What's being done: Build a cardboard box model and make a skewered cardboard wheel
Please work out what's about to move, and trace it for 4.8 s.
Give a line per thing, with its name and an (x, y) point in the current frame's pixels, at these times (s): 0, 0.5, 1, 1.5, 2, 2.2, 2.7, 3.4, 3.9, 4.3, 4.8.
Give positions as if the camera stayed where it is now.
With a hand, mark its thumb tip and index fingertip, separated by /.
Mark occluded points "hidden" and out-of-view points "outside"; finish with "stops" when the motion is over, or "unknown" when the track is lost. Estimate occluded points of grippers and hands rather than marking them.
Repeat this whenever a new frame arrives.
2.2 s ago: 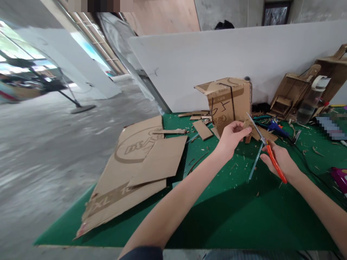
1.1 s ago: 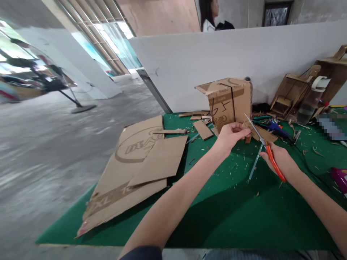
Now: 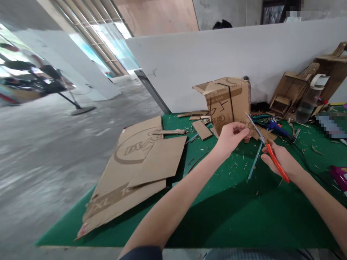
scissors with red and yellow handles: (267, 146) (268, 147) (267, 148) (267, 147) (265, 148) (265, 147) (266, 147) (266, 148) (265, 148) (268, 146) (274, 142)
right hand: (260, 154)/(262, 146) (260, 154)/(263, 145) (260, 155)/(261, 144) (259, 156)/(261, 144) (257, 155)/(260, 144) (258, 154)/(260, 144) (258, 153)/(260, 143) (259, 153)/(263, 149) (259, 157)/(262, 148) (261, 150)/(267, 151) (264, 148)/(265, 149)

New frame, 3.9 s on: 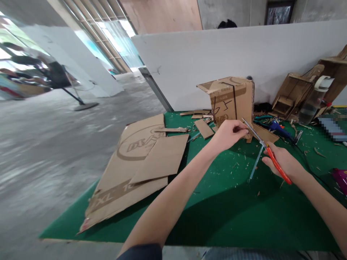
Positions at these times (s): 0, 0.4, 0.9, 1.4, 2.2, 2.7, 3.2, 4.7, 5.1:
scissors with red and yellow handles: (268, 148) (271, 146) (277, 143) (273, 144) (270, 147) stops
small round cardboard disc: (247, 131) (249, 130) (251, 129) stops
left hand: (249, 131)/(250, 133) (248, 128)/(248, 131) (251, 130)/(250, 126) (250, 129)/(250, 129) (254, 130)/(250, 129) (256, 130)/(254, 130) (255, 131)/(253, 132) (252, 126)/(251, 128) (254, 128)/(253, 131)
right hand: (261, 157)/(264, 148) (263, 150)/(269, 152) (267, 148)/(267, 149) (263, 151)/(264, 148) (261, 154)/(262, 148) (260, 155)/(264, 151) (260, 156)/(261, 149) (260, 151)/(261, 146) (261, 156)/(263, 152)

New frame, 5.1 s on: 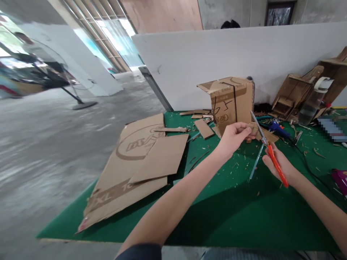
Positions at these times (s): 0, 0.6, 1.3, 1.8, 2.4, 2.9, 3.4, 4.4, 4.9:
right hand: (260, 156)/(263, 152) (260, 159)/(259, 148) (260, 151)/(262, 145) (262, 154)/(261, 148) (263, 155)/(260, 145) (262, 157)/(260, 151) (261, 152)/(263, 144) stops

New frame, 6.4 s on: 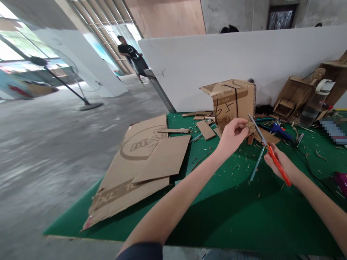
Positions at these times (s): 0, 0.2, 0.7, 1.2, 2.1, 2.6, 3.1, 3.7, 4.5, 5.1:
left hand: (249, 129)/(249, 124) (251, 133)/(250, 123) (251, 132)/(251, 124) (250, 132)/(249, 126) (250, 133)/(250, 128) (248, 131)/(249, 124) (251, 128)/(247, 128) (254, 130)/(247, 131) (255, 133)/(250, 127) (257, 133)/(255, 131)

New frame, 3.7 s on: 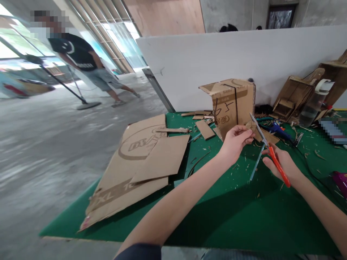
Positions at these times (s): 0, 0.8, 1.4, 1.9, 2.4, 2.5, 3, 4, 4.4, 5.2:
left hand: (254, 130)/(246, 131) (254, 132)/(249, 127) (256, 133)/(255, 131) (253, 129)/(252, 129) (256, 133)/(254, 131) (256, 132)/(254, 131) (255, 131)/(255, 131) (254, 132)/(255, 131) (253, 135)/(255, 136) (249, 130)/(245, 127)

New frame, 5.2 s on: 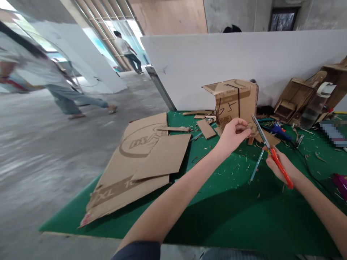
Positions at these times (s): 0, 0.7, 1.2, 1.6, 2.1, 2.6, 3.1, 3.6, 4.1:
left hand: (252, 130)/(247, 127) (252, 129)/(249, 126) (250, 129)/(248, 125) (251, 129)/(250, 126) (251, 129)/(249, 127) (252, 131)/(250, 130) (251, 130)/(250, 129) (250, 130)/(251, 129) (249, 130)/(252, 122)

